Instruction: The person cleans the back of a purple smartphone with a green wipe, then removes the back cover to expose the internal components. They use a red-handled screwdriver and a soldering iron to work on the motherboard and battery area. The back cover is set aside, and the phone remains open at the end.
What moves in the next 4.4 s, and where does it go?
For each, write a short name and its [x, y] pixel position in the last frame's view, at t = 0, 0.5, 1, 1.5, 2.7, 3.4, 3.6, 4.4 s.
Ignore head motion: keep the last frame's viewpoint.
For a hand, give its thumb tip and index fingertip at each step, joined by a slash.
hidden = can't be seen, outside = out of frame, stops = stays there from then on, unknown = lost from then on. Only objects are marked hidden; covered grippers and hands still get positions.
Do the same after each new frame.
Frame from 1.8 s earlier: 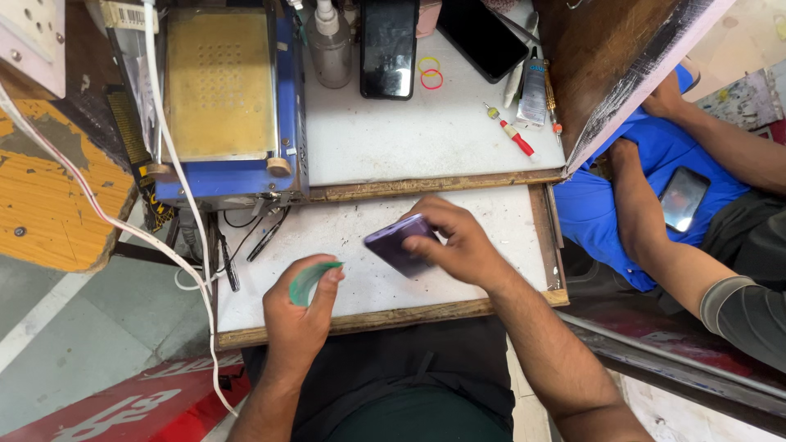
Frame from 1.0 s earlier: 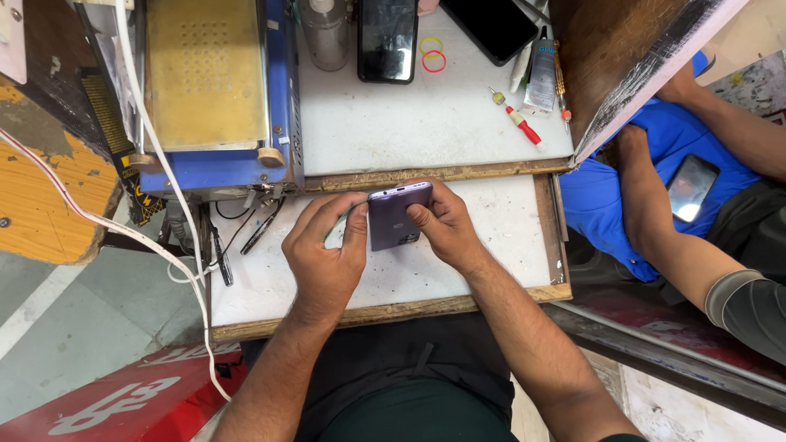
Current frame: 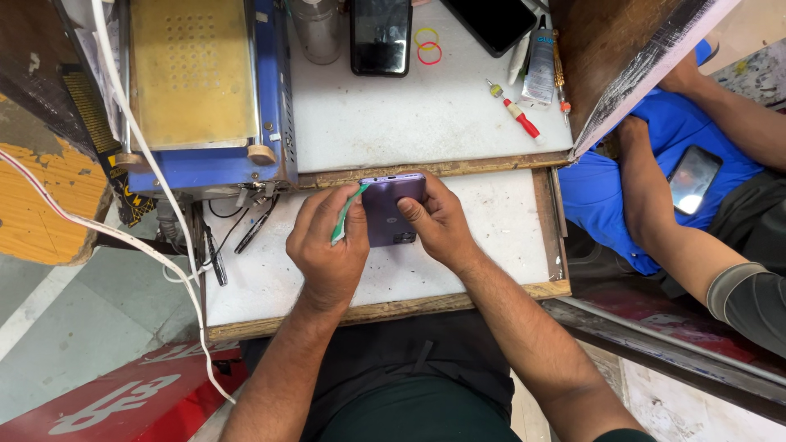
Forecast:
purple smartphone: [392, 209] [399, 208] [405, 218] [398, 237] [403, 248] [405, 251] stops
thin green plastic card: [346, 214] [357, 209] [344, 227] [318, 260] [332, 235] stops
left hand: [360, 197]/[354, 186] [368, 190]/[361, 176] [363, 203]/[361, 189] [315, 260]/[313, 243] [258, 225]/[260, 211] [370, 234]/[378, 220] [369, 237]/[378, 222] [381, 230]/[377, 231]
right hand: [403, 205]/[397, 192] [407, 206]/[400, 190] [410, 199]/[402, 177] [383, 229]/[378, 204] [424, 278]/[415, 232] [419, 285]/[408, 239] stops

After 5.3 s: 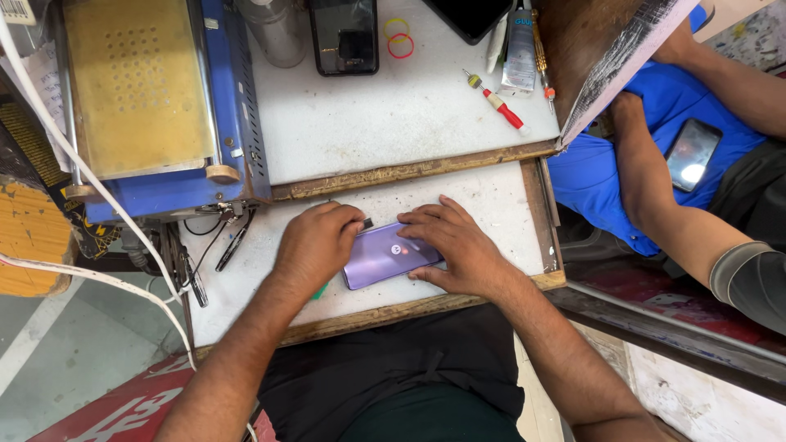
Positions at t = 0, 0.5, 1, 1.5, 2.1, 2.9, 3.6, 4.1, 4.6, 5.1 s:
thin green plastic card: [318, 292] [318, 292] [318, 292] [318, 292] [318, 292] [318, 292] [318, 250] [347, 250] [381, 213] [379, 220]
left hand: [362, 227]/[361, 224] [379, 232]/[377, 223] [370, 237]/[376, 232] [373, 231]/[374, 226] [375, 227]/[383, 223] [211, 210]/[197, 212] [330, 280]/[289, 224] [343, 259]/[334, 245] [375, 233]/[368, 221] [377, 239]/[368, 225]

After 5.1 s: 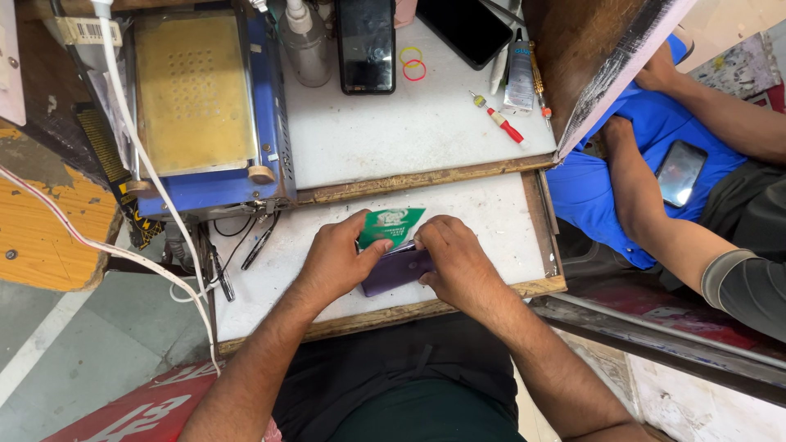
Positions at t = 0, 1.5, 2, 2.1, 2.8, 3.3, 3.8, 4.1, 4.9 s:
purple smartphone: [402, 268] [402, 254] [398, 229] [396, 227] [400, 217] [404, 221] [421, 210] [409, 215] [395, 245]
purple phone back cover with grey inside: hidden hidden hidden hidden [408, 240] [418, 244] [435, 215] [413, 227] [399, 271]
thin green plastic card: [391, 227] [347, 249] [350, 227] [350, 226] [366, 236] [381, 254] [304, 254] stops
left hand: [389, 245]/[379, 232] [356, 263]/[355, 273] [367, 250]/[371, 257] [371, 245]/[371, 252] [385, 249]/[386, 257] [390, 268]/[386, 269] [303, 271]/[276, 250] [394, 256]/[380, 225] [366, 262]/[369, 249]
right hand: [422, 282]/[421, 245] [412, 281]/[409, 224] [398, 261]/[413, 207] [396, 258]/[413, 206] [424, 230]/[424, 228] [431, 232]/[421, 227] [446, 208]/[435, 199] [429, 236]/[421, 212] [432, 247]/[419, 239]

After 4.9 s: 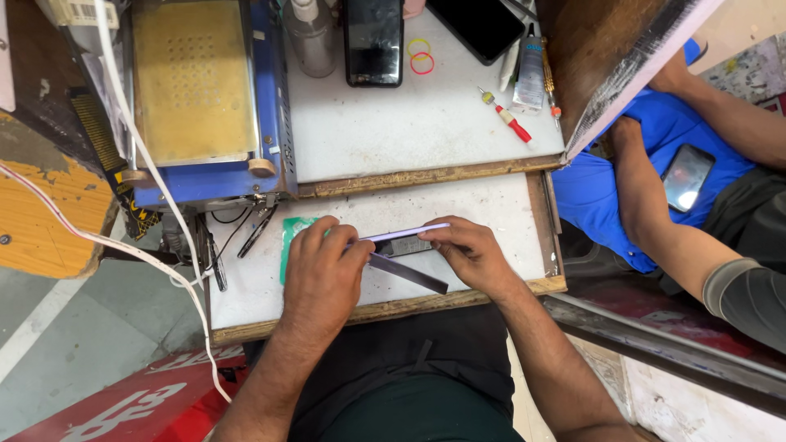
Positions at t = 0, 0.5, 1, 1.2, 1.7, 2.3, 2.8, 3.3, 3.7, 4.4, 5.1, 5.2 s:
purple smartphone: [395, 242] [391, 246] [388, 244] [389, 245] [397, 235] [412, 216] [415, 243] [412, 251] [404, 254] [406, 243] stops
purple phone back cover with grey inside: [399, 270] [400, 288] [403, 288] [400, 292] [393, 311] [331, 256] [321, 253] [321, 253] [343, 277] [272, 253] [272, 253] [287, 236]
red-handled screwdriver: [506, 117] [506, 117] [506, 117] [506, 117] [506, 117] [506, 117] [506, 117] [506, 117] [506, 117] [506, 117] [445, 231] [450, 238]
left hand: [366, 258]/[369, 245] [364, 276]/[367, 267] [361, 280]/[365, 267] [357, 291]/[360, 282] [353, 318]/[355, 312] [297, 281]/[310, 265] [397, 265]/[400, 238] [384, 244]/[385, 229] [344, 303]/[348, 245] [375, 279]/[360, 225] [363, 275]/[346, 228] [326, 274]/[300, 230]
right hand: [433, 244]/[420, 236] [435, 246]/[421, 241] [432, 244]/[423, 221] [430, 243]/[424, 217] [437, 239]/[433, 210] [457, 223]/[456, 196] [442, 285]/[448, 267] [449, 252]/[446, 212] [438, 275]/[424, 213] [502, 174]/[513, 143] [480, 211]/[480, 203] [482, 209]/[478, 202]

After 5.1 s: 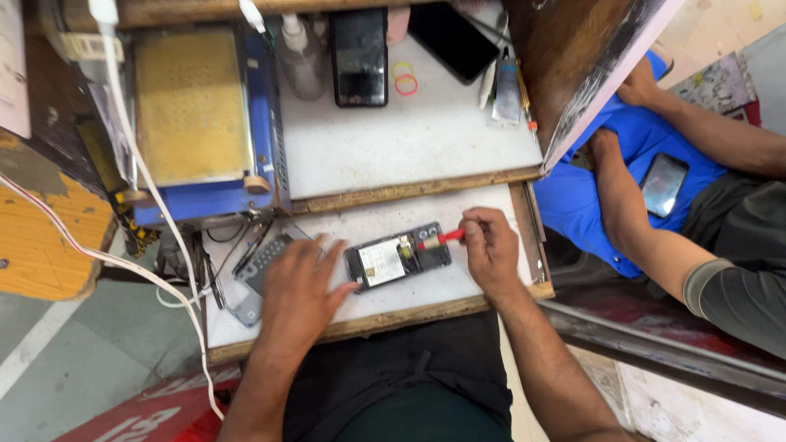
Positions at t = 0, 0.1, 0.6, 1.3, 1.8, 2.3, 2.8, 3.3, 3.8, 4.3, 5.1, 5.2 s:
purple phone back cover with grey inside: [263, 268] [281, 253] [323, 244] stops
red-handled screwdriver: [435, 242] [440, 249] [438, 252] [319, 251] [312, 253] [342, 277] [353, 280] [355, 280] [351, 278] [309, 266] [337, 247] [340, 245]
left hand: [357, 289]/[339, 242] [320, 289]/[294, 246] [342, 260]/[318, 225] [325, 273]/[301, 232] [325, 257]/[287, 225] [350, 277]/[350, 260] [360, 284]/[360, 272] [358, 283]/[358, 271] [358, 280]/[355, 266] [320, 264]/[300, 247] [357, 248]/[348, 226] [357, 245]/[337, 225]
right hand: [468, 222]/[467, 214] [470, 221]/[466, 214] [468, 223]/[466, 212] [430, 279]/[427, 229] [430, 283]/[429, 230] [561, 258]/[592, 192] [728, 362]/outside [640, 300]/[677, 210] [708, 405]/[781, 329] [431, 254]/[423, 215] [441, 261]/[444, 256] [444, 258]/[445, 253]

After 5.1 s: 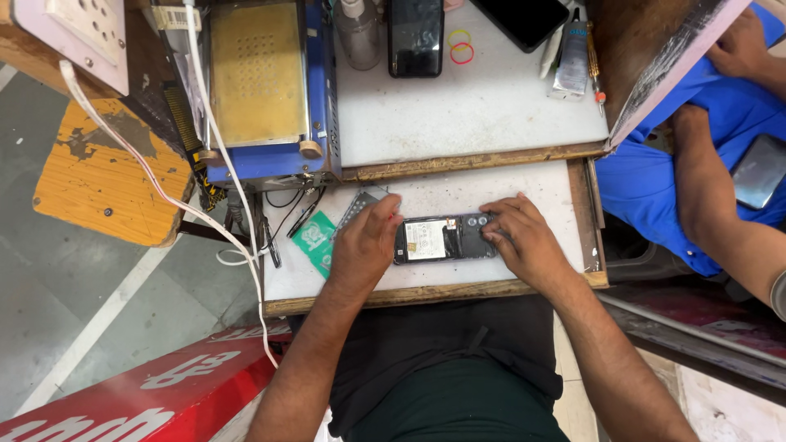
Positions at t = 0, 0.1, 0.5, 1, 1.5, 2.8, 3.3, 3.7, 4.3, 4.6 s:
red-handled screwdriver: [383, 216] [386, 214] [381, 215] [343, 243] [383, 236] [472, 237] [481, 230] stops
clear spray bottle: [359, 33] [359, 33] [359, 33] [359, 33] [359, 33] [363, 14] [517, 44] stops
black smartphone in a case: [415, 36] [415, 36] [415, 36] [415, 36] [415, 36] [415, 36] [415, 36] [435, 11] [476, 25] [476, 25]
left hand: [403, 219]/[395, 197] [402, 217]/[385, 195] [390, 220]/[383, 192] [349, 243]/[326, 215] [384, 245]/[380, 225] [396, 31]/outside [541, 54]/outside [457, 27]/outside outside outside
right hand: [487, 239]/[490, 235] [490, 236]/[492, 231] [478, 271]/[481, 228] [487, 272]/[496, 232] [503, 245]/[496, 224] [490, 237]/[492, 225] [495, 219]/[493, 210] [492, 215]/[490, 205] stops

